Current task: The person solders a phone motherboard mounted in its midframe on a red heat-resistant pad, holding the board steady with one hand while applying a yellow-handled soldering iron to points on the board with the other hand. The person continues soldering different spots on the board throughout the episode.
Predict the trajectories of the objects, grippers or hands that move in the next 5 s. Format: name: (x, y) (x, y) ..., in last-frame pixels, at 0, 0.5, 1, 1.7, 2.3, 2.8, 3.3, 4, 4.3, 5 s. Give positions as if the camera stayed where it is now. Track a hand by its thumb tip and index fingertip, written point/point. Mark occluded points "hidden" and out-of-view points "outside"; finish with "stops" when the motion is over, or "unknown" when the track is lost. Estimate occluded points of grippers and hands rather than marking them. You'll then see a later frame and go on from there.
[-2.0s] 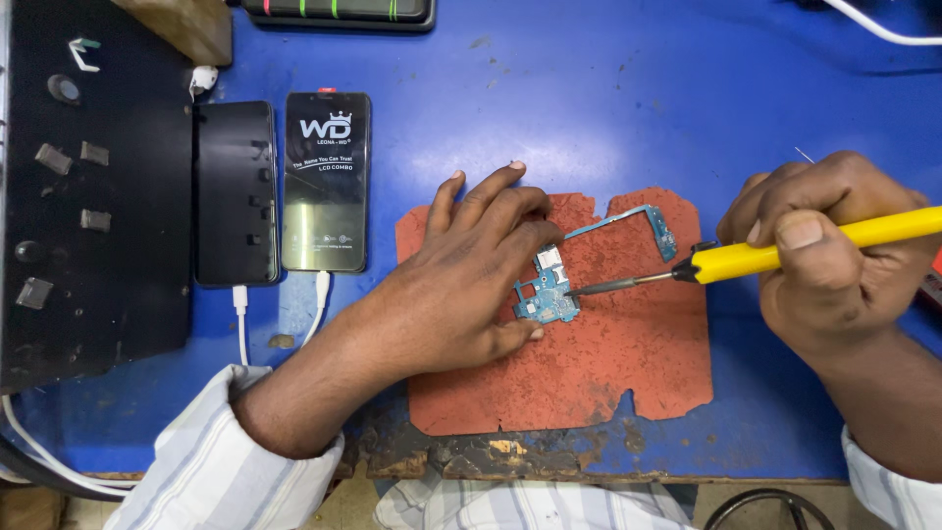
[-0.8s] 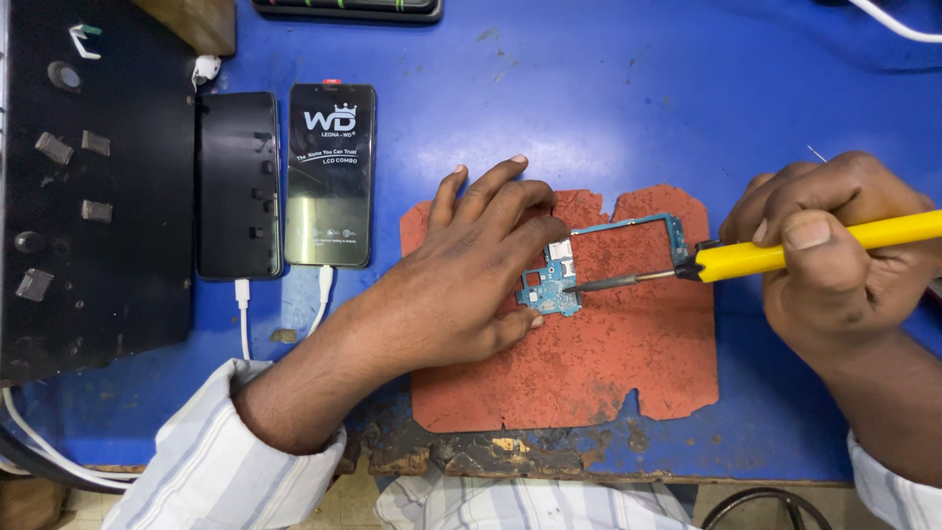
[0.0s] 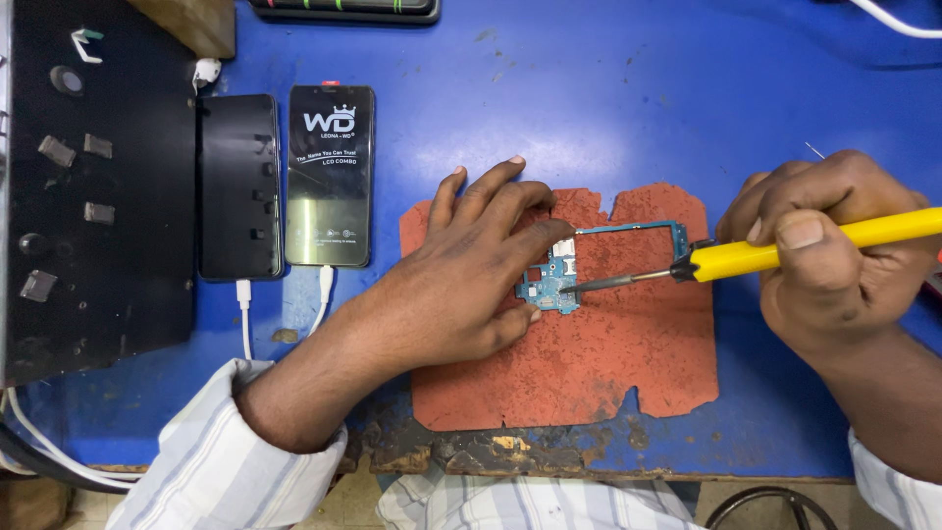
right hand: (796, 212)/(782, 225) (800, 211)/(784, 227) (784, 209)/(773, 227) (786, 213)/(773, 225) (786, 207)/(775, 222) (786, 206)/(775, 220) (776, 214)/(766, 227) (773, 222)/(761, 231) (771, 223)/(761, 234) (777, 220)/(767, 230)

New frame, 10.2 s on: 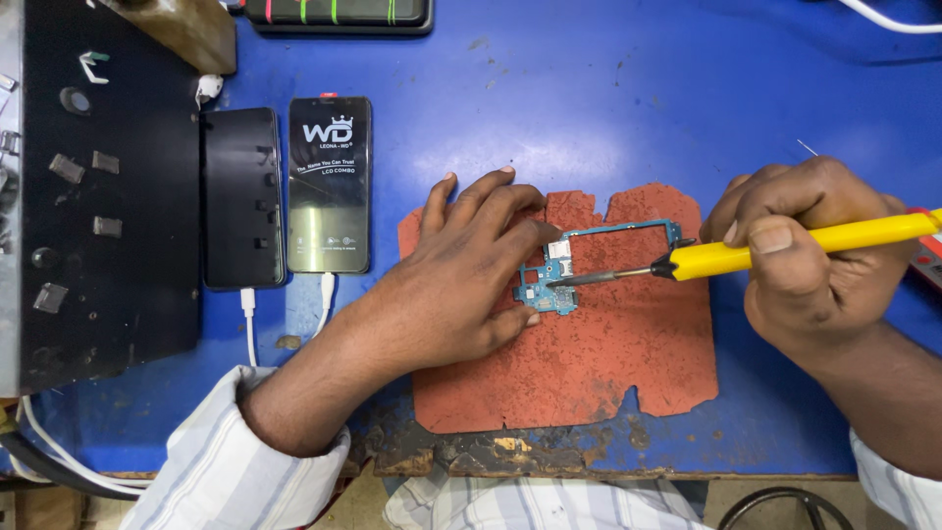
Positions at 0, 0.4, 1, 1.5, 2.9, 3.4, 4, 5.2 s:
right hand: (764, 219)/(757, 232) (766, 221)/(757, 234) (770, 223)/(761, 236) (766, 225)/(757, 236) (772, 217)/(763, 230) (774, 217)/(766, 231) (769, 216)/(761, 229) (785, 212)/(774, 226)

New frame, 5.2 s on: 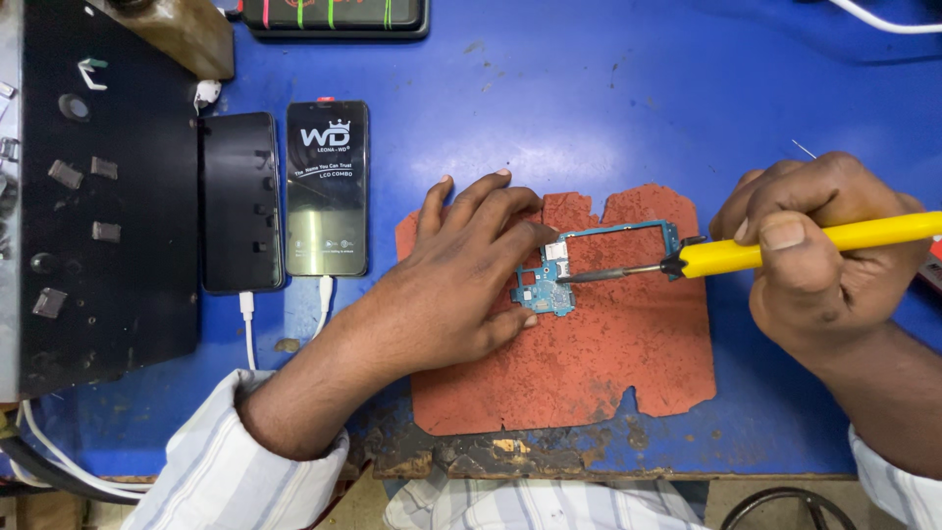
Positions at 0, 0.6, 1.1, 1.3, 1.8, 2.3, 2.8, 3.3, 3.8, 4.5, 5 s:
right hand: (780, 212)/(770, 226) (773, 215)/(765, 229) (772, 218)/(773, 227) (771, 217)/(789, 219) (787, 214)/(797, 227) (786, 221)/(793, 209) (786, 223)/(791, 209) (780, 222)/(793, 208) (782, 218)/(793, 207) (777, 225)/(784, 217) (776, 224)/(786, 212)

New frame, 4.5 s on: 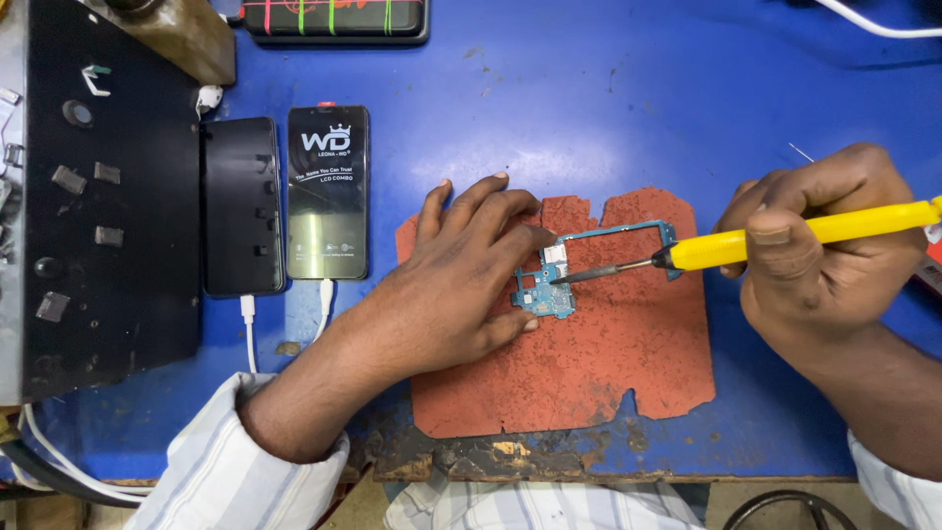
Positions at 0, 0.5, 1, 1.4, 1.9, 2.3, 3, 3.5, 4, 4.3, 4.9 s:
right hand: (775, 227)/(782, 220) (773, 227)/(784, 214) (776, 227)/(786, 208) (777, 223)/(782, 214) (776, 222)/(787, 214) (772, 216)/(780, 223) (763, 223)/(803, 221) (767, 218)/(813, 218) stops

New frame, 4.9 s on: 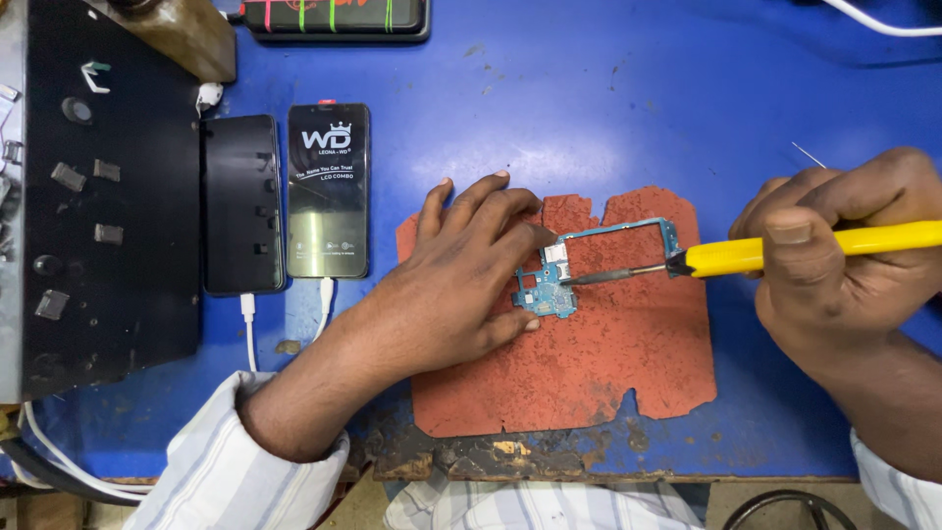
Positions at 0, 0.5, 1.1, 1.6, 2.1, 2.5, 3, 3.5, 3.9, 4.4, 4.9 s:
right hand: (786, 218)/(816, 218) (777, 216)/(813, 218) (759, 220)/(798, 220) (764, 221)/(803, 224) (766, 216)/(806, 222) (762, 219)/(800, 222) stops

